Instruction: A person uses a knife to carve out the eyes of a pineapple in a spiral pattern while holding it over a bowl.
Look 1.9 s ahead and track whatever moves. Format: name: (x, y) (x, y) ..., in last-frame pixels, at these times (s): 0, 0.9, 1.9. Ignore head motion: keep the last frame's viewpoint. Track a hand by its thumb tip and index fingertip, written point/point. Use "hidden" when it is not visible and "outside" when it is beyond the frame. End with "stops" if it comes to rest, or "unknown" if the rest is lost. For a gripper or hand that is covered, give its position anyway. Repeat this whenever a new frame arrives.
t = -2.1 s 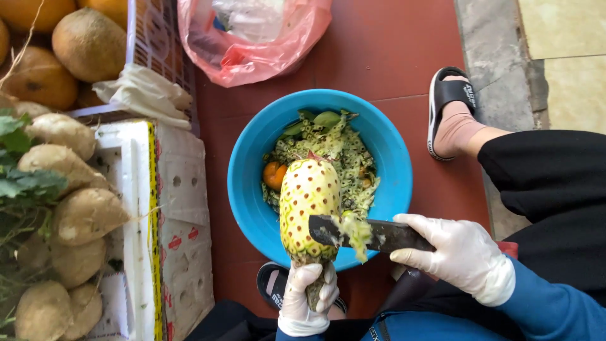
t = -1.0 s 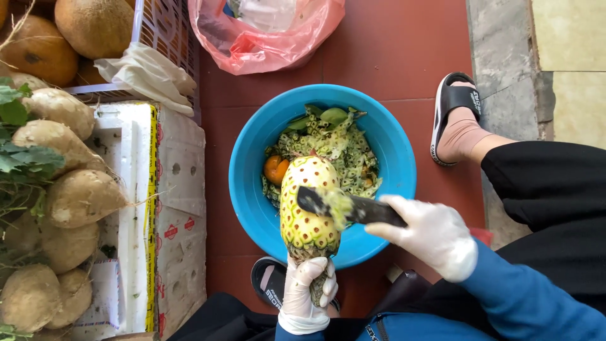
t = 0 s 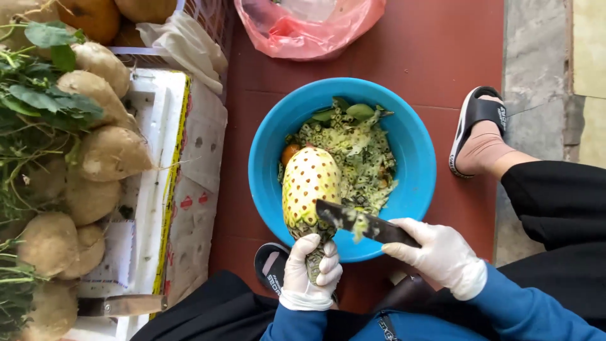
dark-bladed knife with red handle: (374, 227) (360, 168) (377, 186)
left hand: (311, 240)/(321, 238) (318, 248)/(324, 243) (313, 239)/(326, 251)
right hand: (388, 249)/(390, 229) (371, 187)/(378, 193) (392, 205)/(381, 225)

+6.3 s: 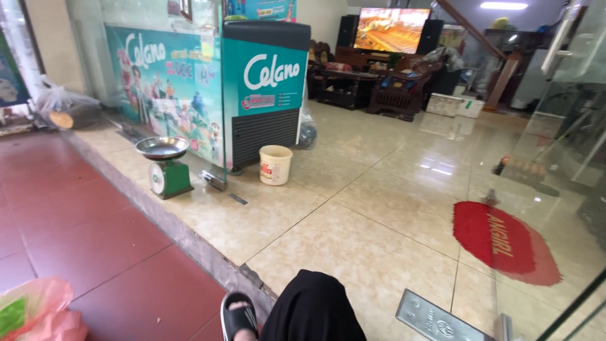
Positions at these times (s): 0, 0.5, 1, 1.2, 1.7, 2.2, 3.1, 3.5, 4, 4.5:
dark-bladed knife with red handle: hidden (232, 293) outside outside outside outside outside outside outside outside
left hand: (228, 316)/(224, 293) outside outside outside outside outside outside outside outside outside

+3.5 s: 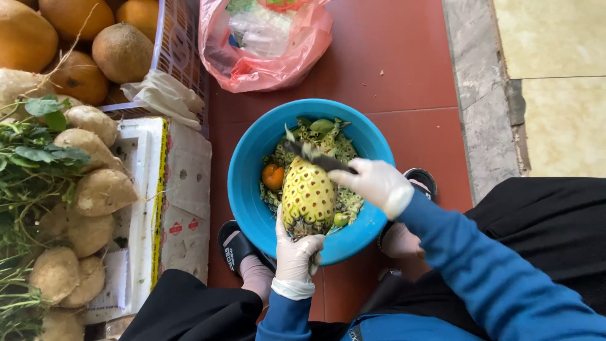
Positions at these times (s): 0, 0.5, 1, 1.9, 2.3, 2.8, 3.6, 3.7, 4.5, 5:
peeled pineapple: (308, 194) (305, 188) (304, 189) (298, 190) stops
dark-bladed knife with red handle: (329, 164) (344, 200) (331, 176) (344, 229) (341, 224) (347, 219) (328, 184) (320, 158) (338, 209) (336, 180)
left hand: (315, 242)/(283, 205) (316, 233)/(275, 202) (316, 237)/(275, 202) (317, 235)/(263, 209) (312, 233)/(257, 210) (317, 234)/(262, 207) (315, 242)/(262, 207) (316, 243)/(264, 207) stops
right hand: (338, 182)/(346, 182) (349, 217)/(359, 196) (337, 194)/(348, 185) (352, 250)/(357, 218) (341, 242)/(354, 211) (353, 235)/(357, 215) (333, 202)/(343, 190) (331, 179)/(337, 181) (343, 224)/(349, 206) (348, 192)/(351, 194)

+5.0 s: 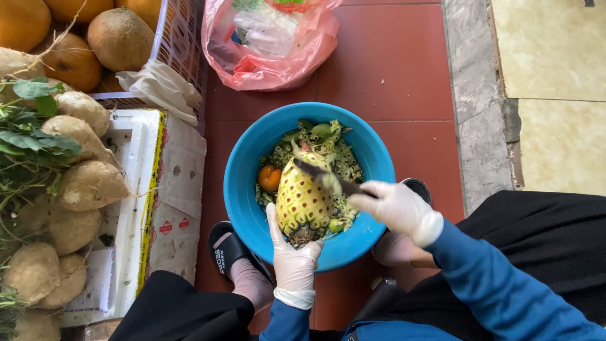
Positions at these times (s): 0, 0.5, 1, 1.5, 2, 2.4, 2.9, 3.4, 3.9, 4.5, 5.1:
peeled pineapple: (304, 194) (305, 199) (315, 200) (308, 202) (318, 204) (316, 204) (312, 207) (307, 209) (310, 197) (321, 204) (321, 203)
dark-bladed knife with red handle: (343, 186) (327, 172) (342, 153) (359, 193) (358, 173) (363, 193) (340, 174) (323, 155) (352, 178) (376, 150) (374, 181)
left hand: (317, 249)/(270, 206) (317, 248)/(267, 206) (320, 256)/(278, 206) (316, 256)/(274, 208) (321, 262)/(282, 209) (319, 261)/(284, 209) (318, 262)/(280, 213) (309, 261)/(274, 214) (312, 247)/(295, 212) (315, 259)/(296, 211) (317, 257)/(294, 211)
right hand: (355, 199)/(357, 200) (333, 187)/(344, 189) (350, 152)/(348, 179) (368, 208)/(374, 203) (375, 187)/(370, 201) (374, 210)/(376, 207) (351, 188)/(359, 193) (331, 159)/(335, 185) (370, 190)/(364, 204) (386, 154)/(367, 181) (384, 203)/(388, 192)

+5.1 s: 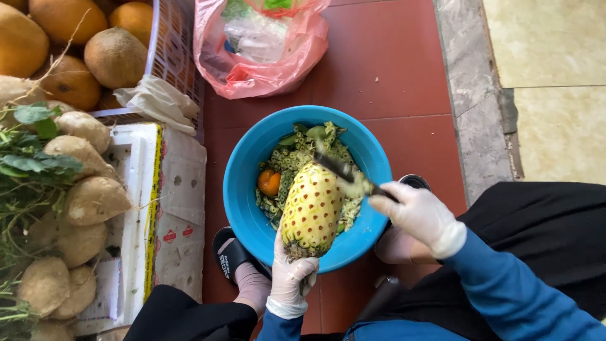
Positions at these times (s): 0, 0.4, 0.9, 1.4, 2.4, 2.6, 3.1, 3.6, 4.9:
peeled pineapple: (312, 208) (312, 211) (312, 204) (304, 206) (289, 204) (290, 205) (293, 203) (293, 205) (289, 202)
dark-bladed knife with red handle: (362, 183) (347, 208) (357, 227) (354, 240) (393, 187) (400, 191) (392, 195) (396, 191) (389, 176)
left hand: (311, 264)/(285, 218) (311, 265)/(287, 219) (315, 261)/(289, 220) (309, 257)/(281, 219) (309, 241)/(270, 225) (308, 240)/(269, 224) (310, 239)/(274, 222) (309, 237)/(272, 221) (309, 249)/(257, 220)
right hand: (373, 205)/(377, 193) (353, 225)/(363, 198) (363, 248)/(371, 216) (369, 239)/(355, 261) (414, 202)/(395, 176) (425, 202)/(404, 181) (420, 200)/(411, 196) (410, 186)/(417, 194) (409, 215)/(398, 179)

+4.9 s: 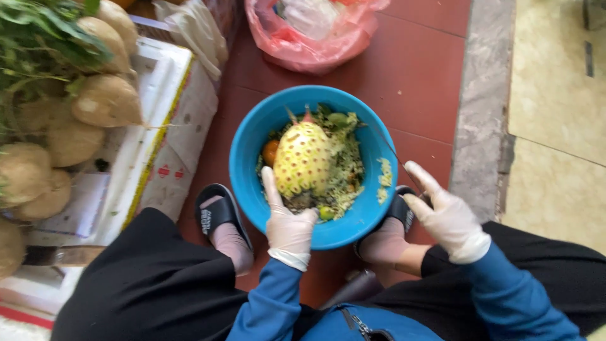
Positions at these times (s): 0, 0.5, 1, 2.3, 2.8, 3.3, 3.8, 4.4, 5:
peeled pineapple: (302, 163) (296, 163) (296, 170) (302, 172) (304, 173) (303, 167) (309, 164) stops
dark-bladed knife with red handle: (402, 165) (381, 205) (362, 176) (349, 211) (338, 154) (336, 178) (350, 190) (342, 181) (354, 176)
left hand: (309, 215)/(263, 173) (306, 211)/(258, 173) (307, 221)/(257, 182) (311, 214)/(266, 177) (307, 219)/(271, 177) (306, 216)/(272, 175) (305, 212)/(279, 174) (305, 213)/(287, 172) (302, 215)/(279, 176)
right hand: (411, 205)/(409, 170) (406, 201)/(387, 189) (379, 205)/(378, 190) (353, 230)/(371, 216) (337, 172)/(353, 171) (339, 193)/(360, 188) (356, 207)/(374, 199) (345, 195)/(366, 189) (362, 194)/(373, 191)

